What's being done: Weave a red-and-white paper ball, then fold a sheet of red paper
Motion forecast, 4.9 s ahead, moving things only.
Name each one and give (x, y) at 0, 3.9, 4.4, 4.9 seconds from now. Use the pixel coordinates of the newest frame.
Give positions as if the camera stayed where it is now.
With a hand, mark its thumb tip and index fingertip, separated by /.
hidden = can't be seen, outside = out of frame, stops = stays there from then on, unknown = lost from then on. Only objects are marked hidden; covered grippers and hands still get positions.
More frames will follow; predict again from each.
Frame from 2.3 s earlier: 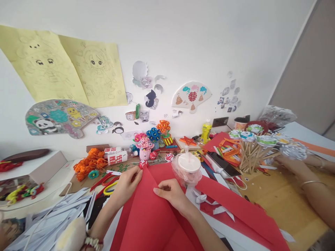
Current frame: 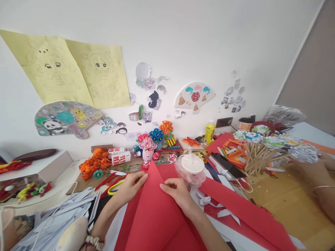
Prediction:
red paper sheet: (157, 224) (157, 210) (157, 212) (160, 215)
right hand: (159, 184)/(166, 194) (154, 189)/(155, 190) (150, 188)/(160, 194) (157, 184)/(163, 190)

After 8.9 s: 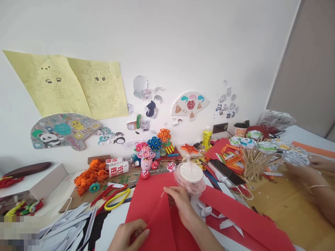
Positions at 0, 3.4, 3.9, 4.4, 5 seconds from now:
red paper sheet: (161, 234) (157, 229) (156, 233) (158, 248) outside
right hand: (164, 186)/(165, 200) (158, 189)/(172, 197) (158, 191)/(172, 198) (162, 188)/(165, 197) (160, 214)/(156, 208)

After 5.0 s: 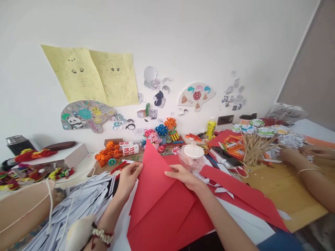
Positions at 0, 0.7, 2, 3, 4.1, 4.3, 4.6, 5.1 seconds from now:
red paper sheet: (160, 201) (156, 204) (152, 207) (165, 213) (170, 188) (168, 187) (166, 189) (163, 192)
left hand: (145, 164)/(146, 169) (144, 219)/(136, 196) (152, 206)/(154, 195) (139, 240)/(145, 232) (169, 207)/(174, 198) (166, 209)/(171, 195) (165, 211)/(171, 197) (162, 212)/(171, 206)
right hand: (166, 172)/(162, 172) (164, 182)/(164, 184) (186, 214)/(172, 205) (213, 241)/(189, 216) (185, 181)/(179, 173) (189, 195)/(179, 186) (184, 212)/(175, 198) (187, 212)/(177, 202)

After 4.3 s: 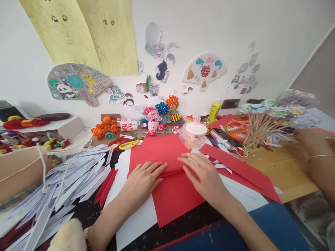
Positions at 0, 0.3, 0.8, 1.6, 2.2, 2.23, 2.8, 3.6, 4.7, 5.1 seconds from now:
red paper sheet: (165, 160) (163, 161) (160, 164) (160, 164) (160, 165) stops
left hand: (161, 178)/(168, 167) (161, 181)/(167, 169) (157, 181)/(166, 177) (155, 181)/(168, 177) (155, 182)/(168, 177) (155, 182)/(168, 177) (154, 184)/(167, 178) (149, 184)/(164, 180) (145, 189)/(157, 184) (125, 190)/(147, 188)
right hand: (187, 167)/(177, 159) (180, 182)/(172, 170) (182, 182)/(173, 173) (196, 181)/(180, 173) (194, 185)/(174, 174) (194, 185)/(174, 174) (195, 185)/(174, 173) (197, 189)/(172, 176) stops

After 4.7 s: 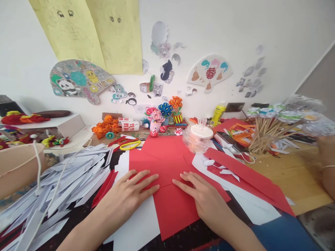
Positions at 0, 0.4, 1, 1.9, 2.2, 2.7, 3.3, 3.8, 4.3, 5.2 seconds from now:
left hand: (147, 194)/(159, 189) (126, 195)/(149, 192) (129, 207)/(136, 195) (129, 205)/(143, 195) (156, 202)/(167, 185) (154, 204)/(168, 185) (153, 204)/(168, 185) (153, 205)/(169, 186) (168, 165)/(161, 163) (169, 166)/(161, 160)
right hand: (202, 196)/(175, 181) (201, 196)/(174, 181) (202, 197)/(175, 182) (200, 195)/(174, 181) (199, 193)/(175, 181) (198, 189)/(179, 179) (206, 191)/(187, 178) (203, 192)/(183, 181) stops

